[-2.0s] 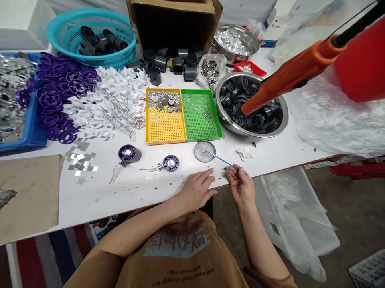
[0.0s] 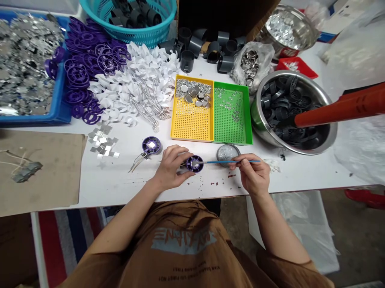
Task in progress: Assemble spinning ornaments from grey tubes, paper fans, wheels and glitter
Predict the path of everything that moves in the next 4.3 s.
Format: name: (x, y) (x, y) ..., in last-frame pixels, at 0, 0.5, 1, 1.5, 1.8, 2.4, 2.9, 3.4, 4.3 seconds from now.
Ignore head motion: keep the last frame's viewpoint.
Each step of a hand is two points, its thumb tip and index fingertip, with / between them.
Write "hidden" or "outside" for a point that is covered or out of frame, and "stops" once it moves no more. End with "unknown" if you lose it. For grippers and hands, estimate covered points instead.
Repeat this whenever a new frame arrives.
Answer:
thin blue paintbrush: (227, 162) (229, 165) (231, 167) (230, 170) (231, 174) (229, 184) (230, 183) stops
right hand: (243, 160)/(237, 158) (247, 164)/(242, 162) (248, 167)/(242, 164) (247, 173)/(241, 169) (246, 178)/(241, 174) (240, 193)/(237, 190) (243, 192)/(239, 188) (241, 191)/(236, 187) (243, 187)/(239, 184)

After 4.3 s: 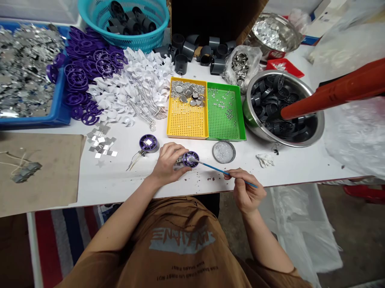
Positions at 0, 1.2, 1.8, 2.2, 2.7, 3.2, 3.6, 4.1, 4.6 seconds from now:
thin blue paintbrush: (224, 173) (227, 172) (241, 170) (246, 174) (246, 179) (242, 177) (244, 178) (244, 178) (240, 177)
grey tube with purple wheel and string: (191, 159) (191, 160) (190, 159) (191, 163) (192, 167) (168, 174) stops
left hand: (193, 169)/(190, 152) (193, 169)/(189, 152) (194, 171)/(190, 150) (196, 173)/(193, 155) (196, 176)/(194, 157) (172, 183)/(170, 164) (172, 182)/(171, 167) (172, 181)/(172, 164) (147, 166)/(156, 153)
right hand: (237, 178)/(232, 175) (240, 177)/(236, 175) (259, 176)/(254, 174) (267, 182)/(260, 180) (266, 187)/(259, 184) (261, 185)/(255, 182) (263, 186)/(256, 182) (262, 186)/(255, 182) (258, 184)/(253, 180)

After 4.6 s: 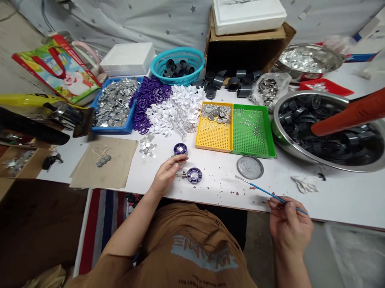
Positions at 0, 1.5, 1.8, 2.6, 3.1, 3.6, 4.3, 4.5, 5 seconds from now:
thin blue paintbrush: (269, 194) hidden (299, 194) (290, 193) (288, 194) (285, 188) (288, 186) (292, 187) (249, 180)
grey tube with purple wheel and string: (194, 175) (198, 169) (170, 173) (162, 170) stops
grey tube with purple wheel and string: (180, 150) (180, 150) (180, 150) (216, 167) stops
left hand: (180, 164)/(187, 157) (203, 190)/(214, 174) (176, 175)/(179, 161) (218, 174)/(222, 160) (261, 216)/(265, 202) (251, 199)/(258, 198) (221, 173)/(215, 160) (216, 168)/(217, 162) (211, 168)/(216, 165)

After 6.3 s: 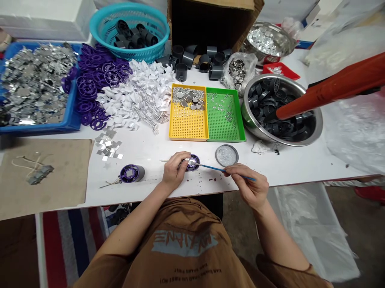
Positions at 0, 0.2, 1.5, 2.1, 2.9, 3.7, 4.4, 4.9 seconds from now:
thin blue paintbrush: (223, 170) (223, 171) (222, 168) (217, 161) (221, 174) (222, 170) (212, 175) (193, 168)
right hand: (234, 175)/(227, 173) (233, 176)/(227, 174) (234, 171)/(228, 170) (230, 157)/(227, 159) (232, 179)/(227, 175) (233, 175)/(228, 172) (221, 179)/(214, 178) (192, 170)/(193, 172)

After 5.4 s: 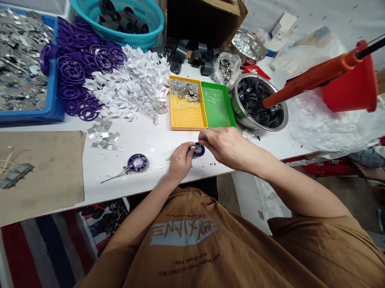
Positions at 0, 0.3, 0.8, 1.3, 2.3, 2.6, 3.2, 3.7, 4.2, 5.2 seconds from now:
thin blue paintbrush: (202, 142) (203, 143) (205, 136) (203, 141) (228, 137) (230, 141) (225, 145) (226, 140) (210, 139) (233, 136)
right hand: (202, 142)/(203, 146) (205, 144)/(206, 150) (205, 135)/(205, 138) (205, 141)/(205, 145) (240, 132)/(234, 135) (242, 136)/(235, 138) (237, 143)/(231, 146) (235, 136)/(229, 140) (213, 138)/(211, 142) (246, 134)/(239, 136)

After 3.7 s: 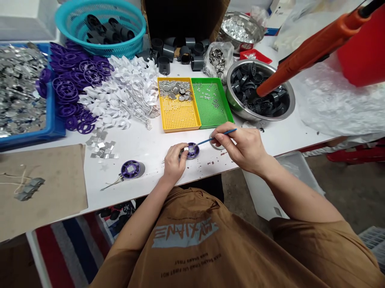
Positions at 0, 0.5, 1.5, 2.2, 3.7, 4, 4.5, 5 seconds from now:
thin blue paintbrush: (213, 138) (197, 138) (220, 134) (238, 145) stops
left hand: (186, 151)/(188, 146) (187, 151)/(188, 146) (189, 152)/(189, 145) (195, 157)/(193, 149) stops
right hand: (216, 135)/(212, 138) (194, 139)/(195, 142) (227, 130)/(222, 133) (241, 150)/(236, 152) (192, 151)/(195, 145) (202, 146)/(199, 141) (261, 133)/(259, 128) (253, 145)/(250, 142)

